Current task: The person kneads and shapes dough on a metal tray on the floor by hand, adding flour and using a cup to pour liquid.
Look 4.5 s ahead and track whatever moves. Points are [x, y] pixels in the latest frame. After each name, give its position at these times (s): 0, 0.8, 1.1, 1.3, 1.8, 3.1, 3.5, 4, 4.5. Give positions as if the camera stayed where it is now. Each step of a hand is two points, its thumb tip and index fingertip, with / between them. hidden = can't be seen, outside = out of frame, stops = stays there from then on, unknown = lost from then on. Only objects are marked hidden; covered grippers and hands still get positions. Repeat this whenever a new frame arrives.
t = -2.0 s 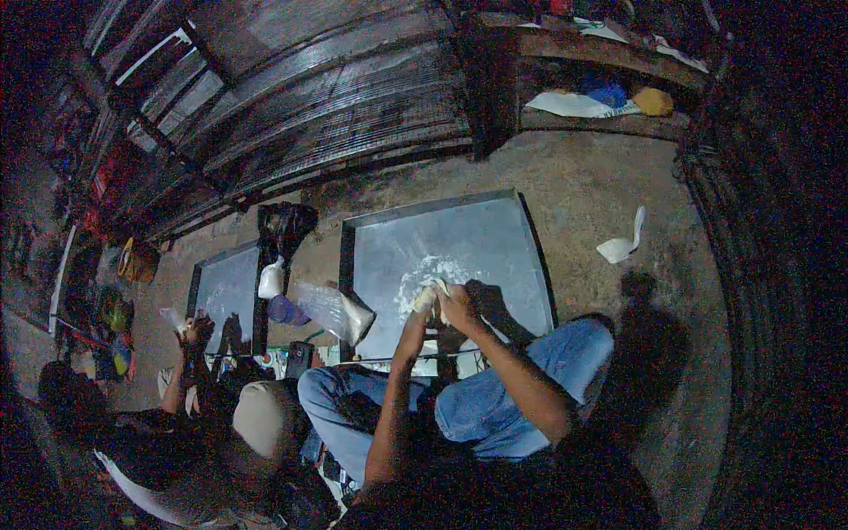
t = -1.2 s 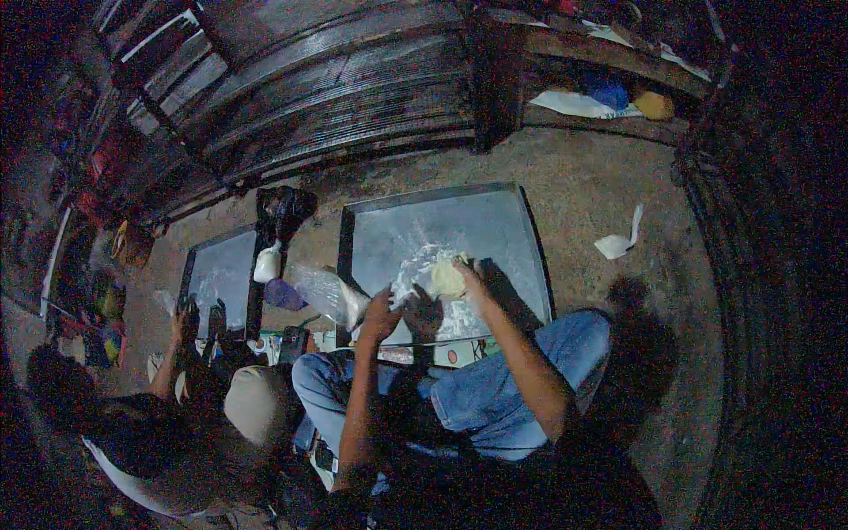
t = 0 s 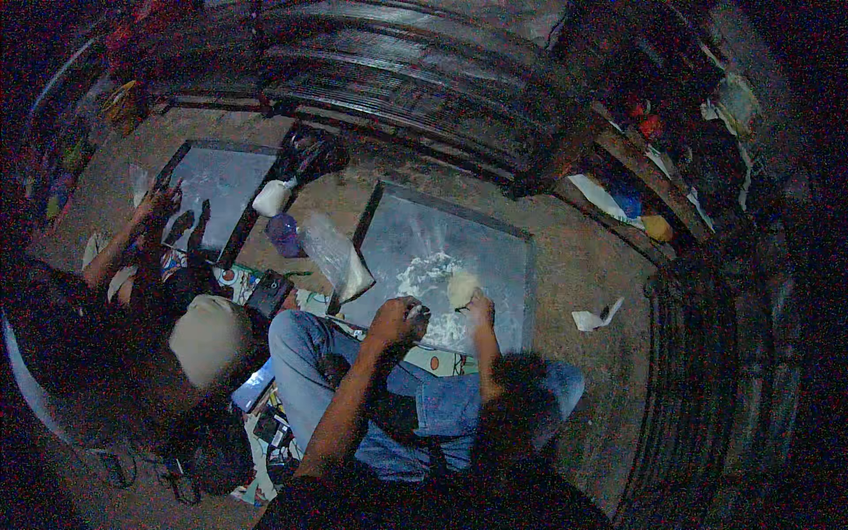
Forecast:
pale lump of dough: [462, 289] [428, 287] [463, 277] [459, 267] [460, 270] [427, 302] [425, 306] [434, 317] [429, 318]
right hand: [463, 292]/[466, 293] [424, 304]/[425, 284] [472, 274]/[466, 272] [452, 278]/[455, 265] [468, 274]/[462, 264] [431, 310]/[427, 293] [439, 312]/[438, 294] [438, 323]/[436, 302] [439, 318]/[437, 306]

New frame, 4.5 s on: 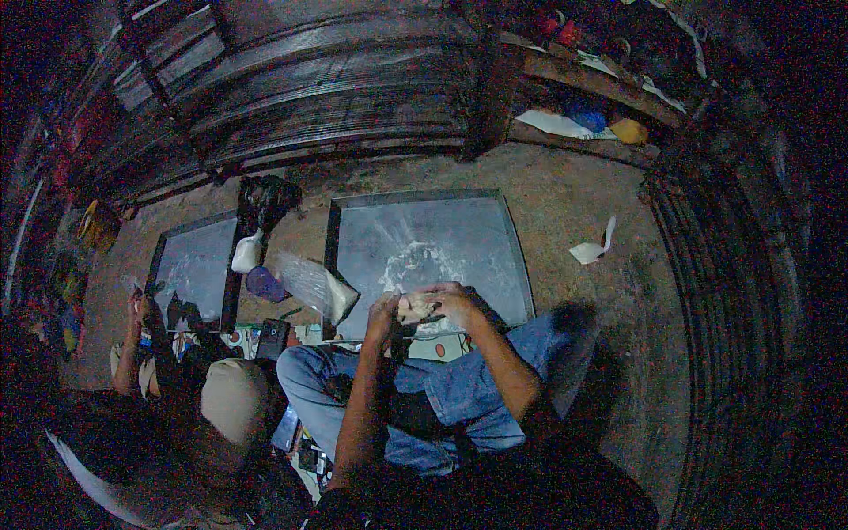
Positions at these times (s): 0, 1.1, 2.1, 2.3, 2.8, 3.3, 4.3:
left hand: [400, 294]/[407, 296] [424, 305]/[420, 297] [410, 296]/[388, 273] [421, 318]/[410, 284] [413, 317]/[402, 302] [410, 312]/[400, 285] [418, 318]/[409, 302]
right hand: [427, 304]/[422, 294] [434, 288]/[436, 280] [433, 309]/[438, 301] [432, 312]/[433, 301] [424, 316]/[422, 281] [423, 313]/[422, 289] [428, 299]/[427, 278]

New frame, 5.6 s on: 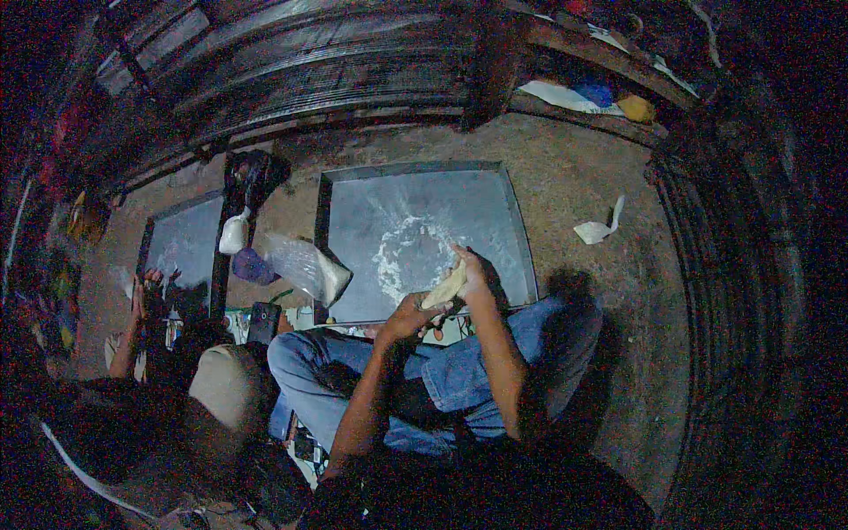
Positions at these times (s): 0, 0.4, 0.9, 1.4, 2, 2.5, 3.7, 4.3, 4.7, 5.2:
pale lump of dough: [447, 288] [465, 285] [438, 295] [439, 296] [446, 298] [435, 293] [419, 295] [406, 247] [413, 271] [430, 287]
left hand: [449, 308]/[446, 309] [444, 308]/[444, 310] [407, 273]/[446, 277] [447, 304]/[453, 298] [457, 316]/[450, 310] [437, 299]/[423, 280] [369, 291]/[358, 283] [375, 292]/[368, 291] [372, 291]/[363, 290] [379, 292]/[367, 289]
right hand: [456, 246]/[458, 255] [475, 239]/[472, 248] [429, 302]/[424, 268] [455, 266]/[448, 249] [436, 276]/[446, 273] [424, 276]/[438, 268] [393, 294]/[400, 267] [378, 210]/[380, 185] [392, 275]/[391, 251] [406, 288]/[408, 259]

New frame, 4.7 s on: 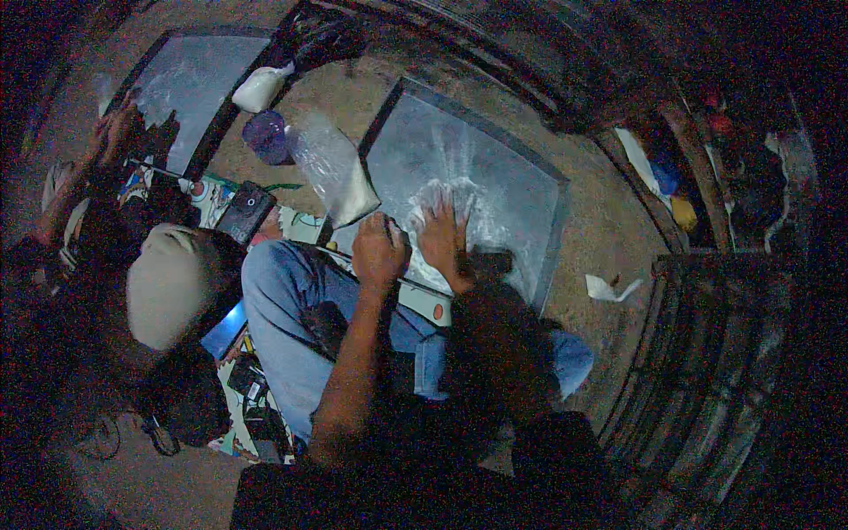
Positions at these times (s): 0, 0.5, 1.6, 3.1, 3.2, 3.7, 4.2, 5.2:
pale lump of dough: [437, 228] [446, 252] [461, 228] [466, 213] [465, 222] [459, 258] [461, 251] [469, 209]
right hand: [414, 220]/[426, 196] [422, 241]/[439, 214] [440, 219]/[450, 196] [465, 166]/[478, 155] [466, 182]/[483, 173] [449, 278]/[468, 251] [444, 238]/[459, 212] [471, 193]/[483, 179]

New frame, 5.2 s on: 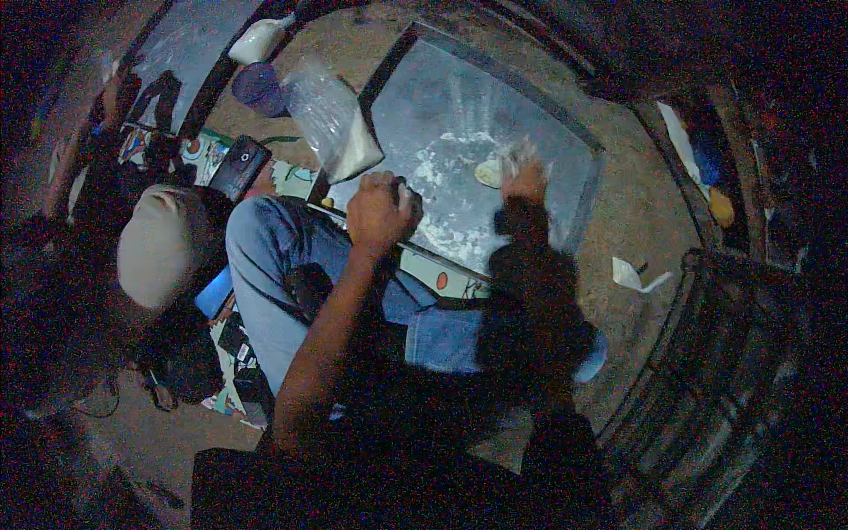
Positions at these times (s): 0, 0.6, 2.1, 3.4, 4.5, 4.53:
pale lump of dough: [494, 172] [492, 149] [456, 128] [414, 171] [424, 224] [424, 222]
left hand: [401, 188]/[387, 183] [400, 191]/[386, 186] [402, 191]/[388, 182] [392, 177]/[377, 166] stops
right hand: [497, 154]/[513, 139] [471, 133]/[493, 112] [432, 143]/[431, 119] [427, 185]/[423, 160] [425, 238]/[422, 213] [424, 237]/[420, 212]

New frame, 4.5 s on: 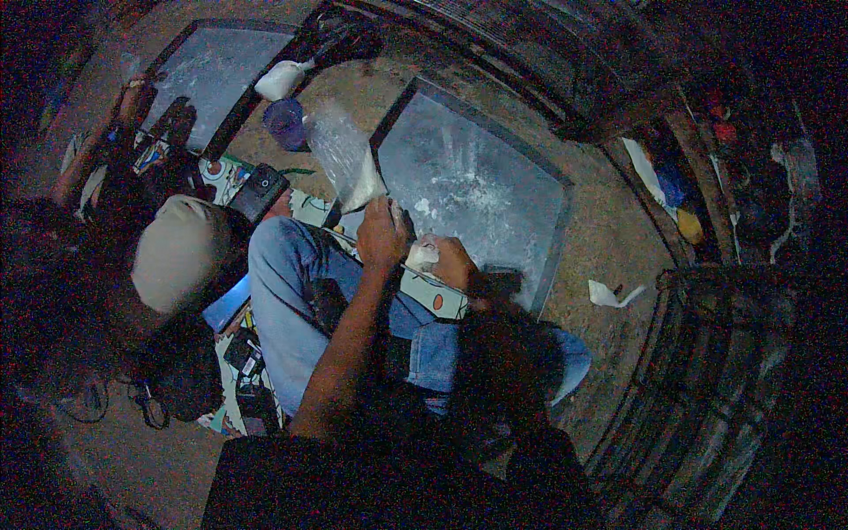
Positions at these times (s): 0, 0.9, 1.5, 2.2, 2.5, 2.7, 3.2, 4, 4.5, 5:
pale lump of dough: [424, 253] [479, 231] [467, 231] [480, 221] [464, 231] [467, 228] [478, 225] [472, 219] [485, 231] [474, 230]
right hand: [423, 266]/[421, 244] [473, 244]/[486, 225] [465, 243]/[472, 225] [480, 220]/[475, 212] [456, 232]/[461, 234] [459, 232]/[466, 235] [483, 216]/[471, 208] [473, 222]/[482, 222] [483, 222]/[478, 210] [472, 223]/[480, 219]

